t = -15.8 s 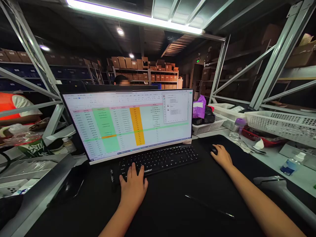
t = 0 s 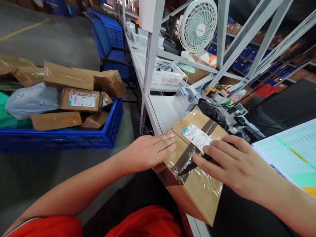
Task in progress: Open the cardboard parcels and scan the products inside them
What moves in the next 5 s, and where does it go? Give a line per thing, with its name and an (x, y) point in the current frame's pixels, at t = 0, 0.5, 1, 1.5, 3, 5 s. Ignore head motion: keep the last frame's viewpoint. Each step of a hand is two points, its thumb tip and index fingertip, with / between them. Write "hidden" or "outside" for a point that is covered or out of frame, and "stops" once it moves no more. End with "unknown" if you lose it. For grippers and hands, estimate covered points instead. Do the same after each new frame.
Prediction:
taped cardboard parcel with white shipping label: (193, 161) (193, 158) (194, 154) (195, 156) (195, 151) (182, 146)
slim black craft knife: (192, 167) (200, 147) (236, 114) (205, 141) (228, 111) (251, 153)
left hand: (167, 153)/(175, 147) (161, 151)/(173, 145) (159, 151)/(174, 143) (169, 149)/(175, 139) (168, 143)/(178, 134) (165, 101)/(167, 102)
right hand: (216, 163)/(198, 159) (215, 141)/(202, 142) (241, 115)/(228, 115) (215, 139)/(207, 138) (229, 111)/(223, 114) (243, 156)/(241, 155)

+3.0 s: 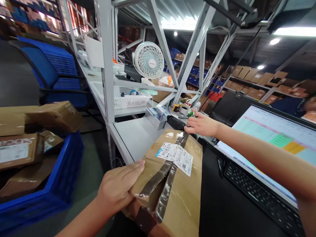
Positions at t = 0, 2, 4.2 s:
taped cardboard parcel with white shipping label: (169, 179) (160, 171) (171, 180)
slim black craft knife: (190, 125) (218, 155) hidden
left hand: (139, 180)/(147, 166) (132, 129)/(134, 129) (178, 197)/(169, 179)
right hand: (191, 125)/(187, 128) (213, 161)/(212, 160) unknown

